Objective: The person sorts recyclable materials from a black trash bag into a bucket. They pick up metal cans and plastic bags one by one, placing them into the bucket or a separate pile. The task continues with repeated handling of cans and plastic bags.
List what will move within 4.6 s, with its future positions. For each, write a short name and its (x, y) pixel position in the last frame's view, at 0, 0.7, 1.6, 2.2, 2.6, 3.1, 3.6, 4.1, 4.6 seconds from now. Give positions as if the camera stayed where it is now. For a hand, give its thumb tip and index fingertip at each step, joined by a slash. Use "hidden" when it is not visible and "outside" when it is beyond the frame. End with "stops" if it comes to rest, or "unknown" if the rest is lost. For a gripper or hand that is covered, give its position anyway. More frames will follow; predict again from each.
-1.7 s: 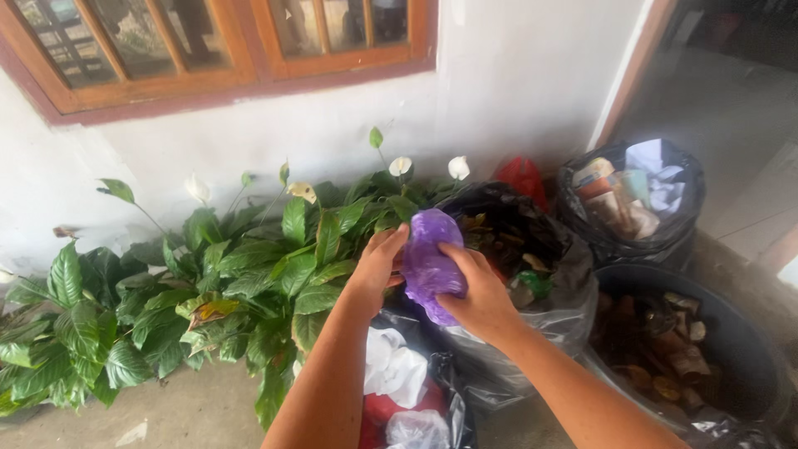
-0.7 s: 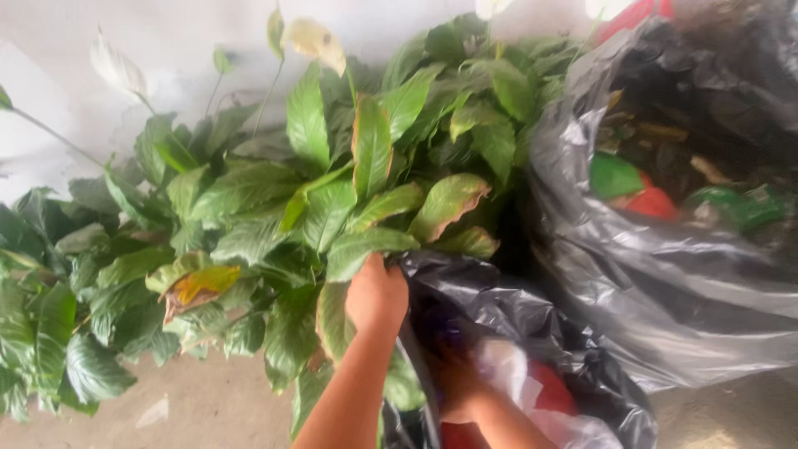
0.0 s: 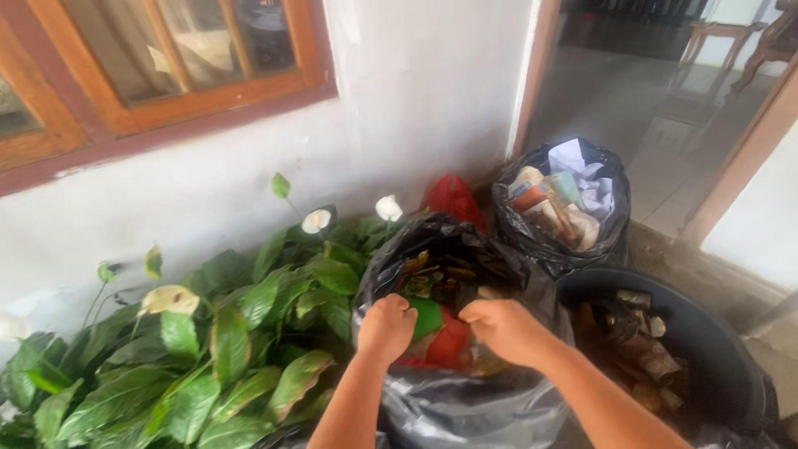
small green Milo wrapper: hidden (415, 299) (427, 315) (443, 316) (412, 347) outside hidden hidden hidden
crumpled white plastic: hidden hidden (478, 312) (497, 307) (477, 306) outside hidden hidden hidden
black plastic mailer with white label: hidden (467, 302) (467, 302) (465, 290) (474, 294) (488, 300) (488, 300) (488, 300) (491, 289)
left hand: (413, 310)/(404, 306) (476, 336)/(462, 325) (420, 336)/(419, 334) (444, 308)/(436, 307) (411, 344)/(403, 337) outside (425, 357)/(418, 347) (456, 333)/(452, 314) (477, 268)/(464, 271)
right hand: (471, 324)/(463, 316) (486, 316)/(476, 306) (481, 327)/(480, 312) (485, 287)/(480, 276) (479, 293)/(473, 273) outside (483, 379)/(483, 384) (490, 350)/(483, 344) (489, 324)/(493, 281)

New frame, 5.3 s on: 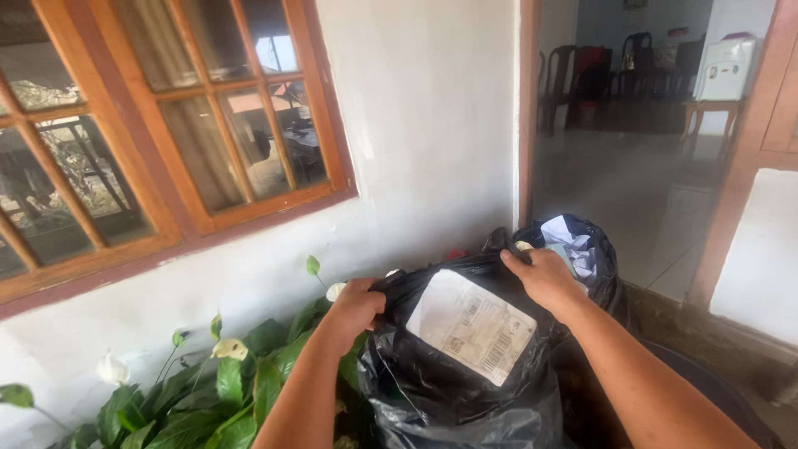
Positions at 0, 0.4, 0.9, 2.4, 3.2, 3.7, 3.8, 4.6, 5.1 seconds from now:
black plastic mailer with white label: (459, 327) (421, 310) (394, 296) (275, 382) outside stops
left hand: (382, 299)/(390, 290) (383, 299)/(383, 281) (323, 269)/(370, 294) (273, 296)/(306, 315) outside outside outside outside outside
right hand: (504, 249)/(520, 261) (451, 275)/(491, 207) (427, 264)/(419, 240) (315, 351)/(320, 314) outside outside outside outside outside

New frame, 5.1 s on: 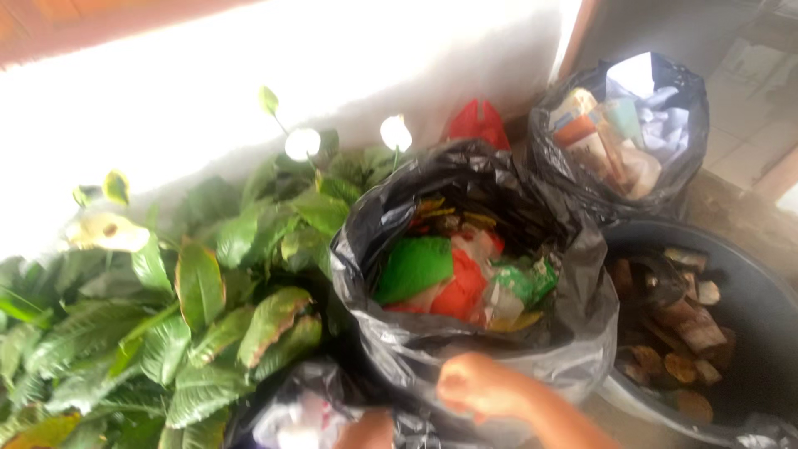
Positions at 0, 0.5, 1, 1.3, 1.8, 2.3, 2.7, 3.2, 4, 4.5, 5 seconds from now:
smaller black trash bag of plastics: (312, 414) (312, 414) (312, 414) (312, 414) (312, 414) (312, 414) (312, 414) outside (316, 382) stops
clear Sprite bottle with green label: (509, 289) (494, 317) (510, 270) (556, 222) (493, 241) outside (361, 431) hidden hidden hidden hidden
left hand: (376, 416)/(371, 414) (480, 300)/(461, 298) (503, 325)/(476, 292) (516, 291)/(495, 211) (439, 353)/(391, 242) outside/(267, 424) outside/(321, 403) outside/(386, 446) (419, 330)/(419, 325) (476, 350)/(470, 348) (529, 402)/(508, 394)
right hand: (441, 386)/(448, 395) (507, 315)/(507, 315) (535, 243)/(535, 257) (622, 112)/(614, 131) (632, 53)/(616, 99) (332, 360)/(369, 349) (411, 397)/(439, 389) (454, 407)/(457, 403) (481, 388)/(496, 389) (520, 346)/(515, 341) (487, 288)/(501, 248)

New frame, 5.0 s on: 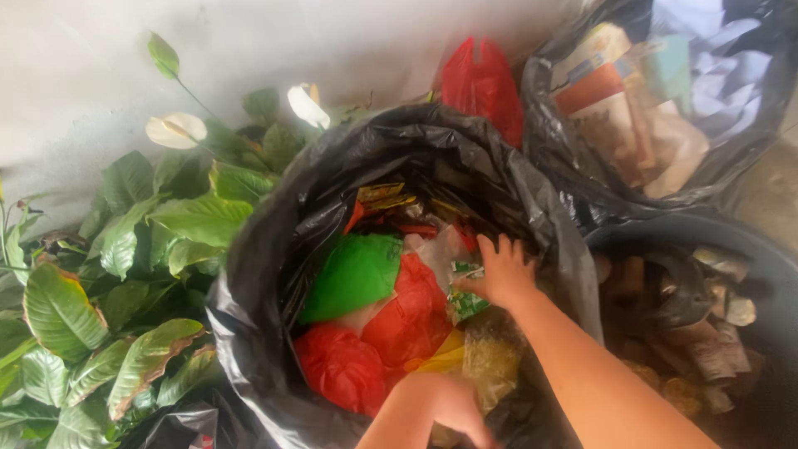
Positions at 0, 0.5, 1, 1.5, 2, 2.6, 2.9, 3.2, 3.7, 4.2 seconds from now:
smaller black trash bag of plastics: (187, 430) (187, 430) (187, 430) (187, 430) (187, 430) (187, 430) (187, 430) (187, 430) (187, 430) outside
clear plastic bunched with a green wrapper: (480, 324) (469, 365) (454, 380) hidden hidden hidden hidden hidden outside (276, 442)
left hand: outside/(465, 426) (445, 346)/(431, 346) (456, 310)/(419, 293) outside/(301, 294) unknown
right hand: (458, 287)/(481, 233) (482, 377)/(473, 364) (480, 321)/(460, 304) (325, 406)/(321, 265) unknown

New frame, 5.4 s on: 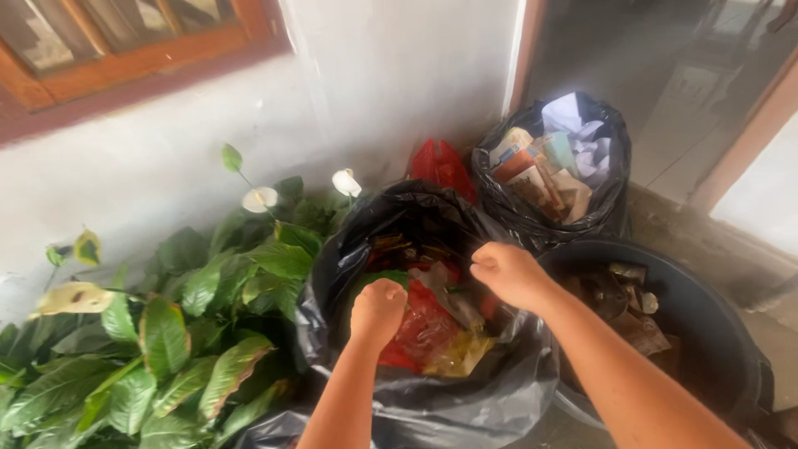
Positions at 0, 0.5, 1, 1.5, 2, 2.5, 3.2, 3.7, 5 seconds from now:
flat transparent plastic bag: (436, 334) (439, 337) (426, 222) (384, 186) (254, 339) (301, 445) outside stops
left hand: (399, 294)/(400, 293) (409, 337)/(410, 332) (392, 244)/(388, 234) (295, 193)/(320, 195) (159, 357)/(175, 350) (256, 438)/(259, 404) (295, 403)/(288, 381) (422, 309)/(417, 304) (430, 331)/(418, 314)
right hand: (474, 267)/(477, 258) (455, 322)/(463, 302) (461, 225)/(452, 220) (470, 157)/(446, 153) (314, 279)/(309, 299) (252, 401)/(237, 409) (355, 345)/(348, 330) (494, 270)/(490, 256) (469, 339)/(463, 306)

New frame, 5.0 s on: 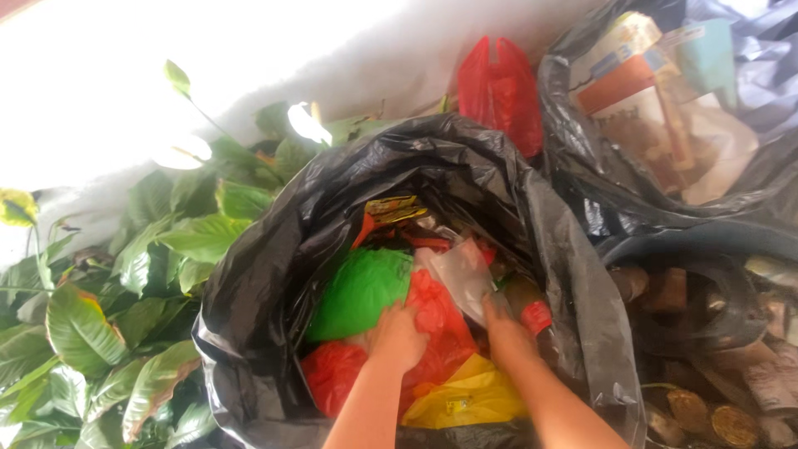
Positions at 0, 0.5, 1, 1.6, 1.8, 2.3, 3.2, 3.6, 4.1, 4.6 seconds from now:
translucent white plastic pouch: (464, 277) (454, 211) hidden hidden hidden outside outside hidden hidden hidden
yellow plastic bag: (468, 395) (468, 395) (468, 395) (468, 395) (468, 395) (468, 395) (468, 395) (468, 395) (464, 401) (460, 378)
left hand: (426, 339)/(417, 309) (443, 239)/(448, 243) (258, 220)/(231, 231) unknown
right hand: (487, 343)/(487, 297) (512, 239)/(493, 224) (460, 256)/(447, 235) unknown

